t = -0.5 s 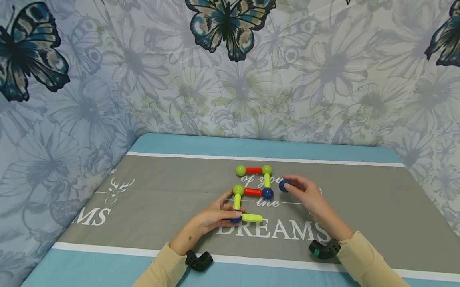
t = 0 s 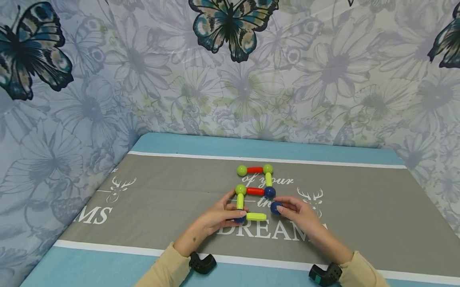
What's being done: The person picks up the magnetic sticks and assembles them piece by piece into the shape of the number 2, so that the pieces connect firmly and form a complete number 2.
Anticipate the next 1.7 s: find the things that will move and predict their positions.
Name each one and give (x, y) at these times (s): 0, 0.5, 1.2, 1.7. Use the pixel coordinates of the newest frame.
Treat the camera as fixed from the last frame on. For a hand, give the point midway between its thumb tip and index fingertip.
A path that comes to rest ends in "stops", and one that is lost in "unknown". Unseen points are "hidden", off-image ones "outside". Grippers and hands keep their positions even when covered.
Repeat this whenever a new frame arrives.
magnetic stick and ball assembly: (255, 191) (256, 191) (257, 189) (258, 181)
left hand: (234, 200) (235, 200) (237, 197) (238, 191)

